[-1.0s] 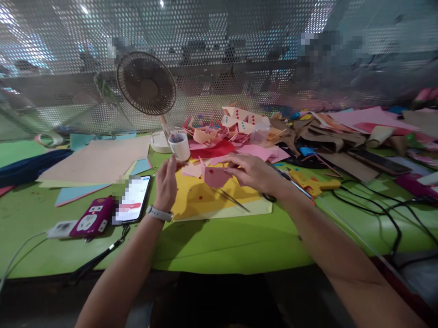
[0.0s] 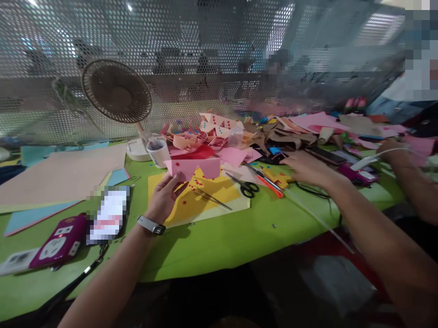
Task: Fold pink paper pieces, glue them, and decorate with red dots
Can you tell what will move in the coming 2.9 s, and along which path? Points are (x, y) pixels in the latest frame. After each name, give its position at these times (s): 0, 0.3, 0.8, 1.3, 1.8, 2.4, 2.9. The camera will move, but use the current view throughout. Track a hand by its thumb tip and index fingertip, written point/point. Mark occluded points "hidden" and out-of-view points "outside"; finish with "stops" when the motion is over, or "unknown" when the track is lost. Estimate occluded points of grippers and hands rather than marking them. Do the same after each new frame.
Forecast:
yellow hot glue gun: (275, 179) (275, 179) (271, 176) (262, 157) (200, 172) (200, 178) (200, 178)

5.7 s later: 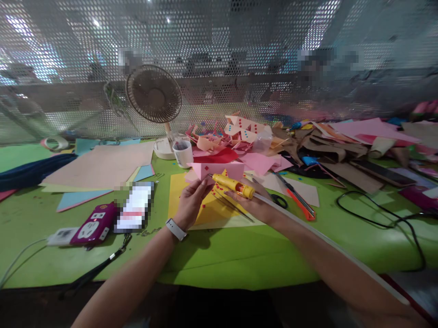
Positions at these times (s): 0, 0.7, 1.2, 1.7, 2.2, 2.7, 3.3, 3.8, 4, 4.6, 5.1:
folded pink paper piece: (218, 169) (217, 170) (215, 168) (208, 164) (206, 161) (201, 158) (200, 160) (201, 161) (207, 165) (210, 169) (211, 168)
yellow hot glue gun: hidden (232, 184) (263, 179) (294, 173) (313, 194) stops
small red paper dot: hidden hidden hidden hidden hidden hidden hidden hidden (214, 183) (209, 172) (209, 173)
left hand: (209, 181)/(210, 178) (209, 181)/(210, 177) (207, 180)/(208, 177) (199, 175)/(198, 174) (196, 172)/(193, 173) (191, 169)/(188, 169) (191, 170)/(189, 171) (193, 171)/(191, 171) (198, 174)/(198, 173) (208, 181)/(210, 177) (209, 181)/(211, 177)

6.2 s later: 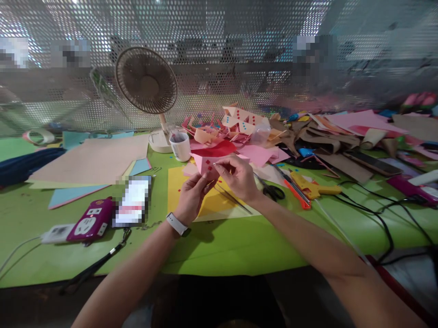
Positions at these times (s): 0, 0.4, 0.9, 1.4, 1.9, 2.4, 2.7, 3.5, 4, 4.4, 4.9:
folded pink paper piece: (215, 161) (218, 164) (219, 163) (216, 166) (214, 166) (214, 168) (213, 168) (210, 177) (218, 170) (218, 167) (212, 156)
small red paper dot: (210, 168) (210, 169) (210, 170) (210, 170) (211, 172) (211, 173) (210, 173) (209, 179) (216, 173) (211, 170) (198, 162)
left hand: (210, 175)/(211, 172) (210, 174)/(211, 172) (210, 174)/(211, 173) (211, 175)/(212, 172) (213, 176)/(212, 175) (214, 176)/(212, 175) (213, 176)/(211, 174) (203, 170)/(209, 169) (216, 183)/(212, 183) (214, 180)/(209, 180) (203, 171)/(196, 173)
right hand: (216, 165)/(216, 167) (218, 169)/(214, 169) (217, 170)/(213, 170) (222, 166)/(217, 163) (218, 166)/(215, 160) (217, 167)/(215, 161) (216, 168)/(214, 162) (215, 172)/(212, 163) (223, 164)/(218, 155) (236, 167)/(230, 163) (268, 175)/(263, 174)

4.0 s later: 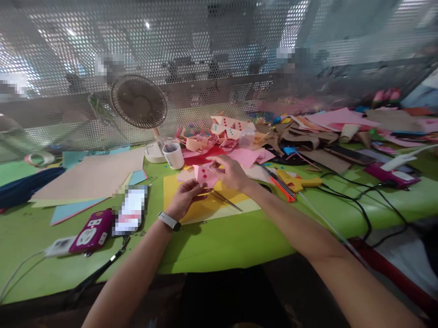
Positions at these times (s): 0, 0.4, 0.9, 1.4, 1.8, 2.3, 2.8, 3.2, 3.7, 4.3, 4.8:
folded pink paper piece: (207, 174) (206, 171) (201, 162) (202, 162) (204, 167) stops
yellow hot glue gun: (294, 182) (294, 182) (294, 182) (294, 181) (305, 166) (229, 162) (225, 179) (224, 178) (224, 179) (223, 179) (262, 150)
small red paper dot: (205, 177) (201, 175) (188, 168) (191, 168) (192, 172) (193, 172) (196, 171) (196, 170) (197, 171) (197, 170) (193, 169)
left hand: (206, 186)/(203, 186) (204, 183)/(201, 184) (194, 176)/(188, 178) (195, 177)/(190, 179) (197, 179)/(194, 179) (197, 180)/(196, 180) (198, 178)/(198, 180) (199, 178)/(200, 180) (199, 179)/(201, 179) (199, 178)/(201, 178) (197, 177)/(197, 177)
right hand: (211, 168)/(206, 160) (222, 169)/(217, 167) (254, 174)/(249, 175) (307, 184)/(293, 174) (312, 177)/(306, 165) (227, 174)/(228, 171) (221, 189)/(220, 184) (220, 188)/(219, 184) (220, 187)/(218, 185) (220, 187)/(219, 185) (250, 163)/(252, 162)

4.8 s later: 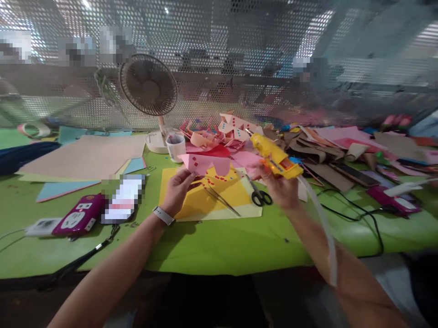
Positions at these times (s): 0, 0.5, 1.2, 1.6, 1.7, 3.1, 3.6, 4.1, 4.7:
folded pink paper piece: (205, 163) (204, 162) (202, 160) (197, 157) (197, 158) (201, 161) stops
yellow hot glue gun: (274, 156) (302, 181) (299, 183) stops
small red paper dot: (196, 165) (194, 162) (192, 162) (186, 159) (185, 159) (190, 162) stops
left hand: (199, 174)/(198, 174) (196, 172)/(194, 173) (195, 171)/(192, 172) (190, 168)/(187, 170) (190, 168)/(187, 169) (194, 170)/(190, 172) stops
right hand: (259, 168)/(259, 167) (301, 191)/(300, 175) unknown

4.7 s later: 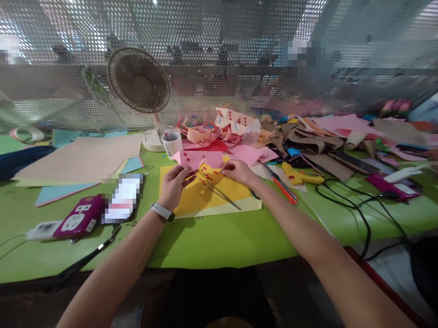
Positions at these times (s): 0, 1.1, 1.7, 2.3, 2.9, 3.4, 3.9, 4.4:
folded pink paper piece: (198, 159) (206, 164) (209, 165) (208, 165) (207, 165) (200, 163) stops
small red paper dot: (188, 159) (200, 165) (204, 169) (202, 170) (201, 168) (194, 165) stops
small red paper dot: hidden (213, 170) (208, 173) (206, 174) (205, 171) (199, 168) stops
left hand: (192, 167)/(189, 169) (203, 174)/(200, 175) (209, 177)/(207, 175) (210, 178)/(207, 176) (206, 176)/(203, 175) (200, 173)/(198, 170) (200, 173)/(196, 174) (200, 172)/(197, 174)
right hand: (221, 172)/(222, 172) (213, 172)/(216, 173) (208, 171)/(210, 173) (207, 173)/(210, 173) (211, 170)/(210, 171) (207, 178)/(201, 167) stops

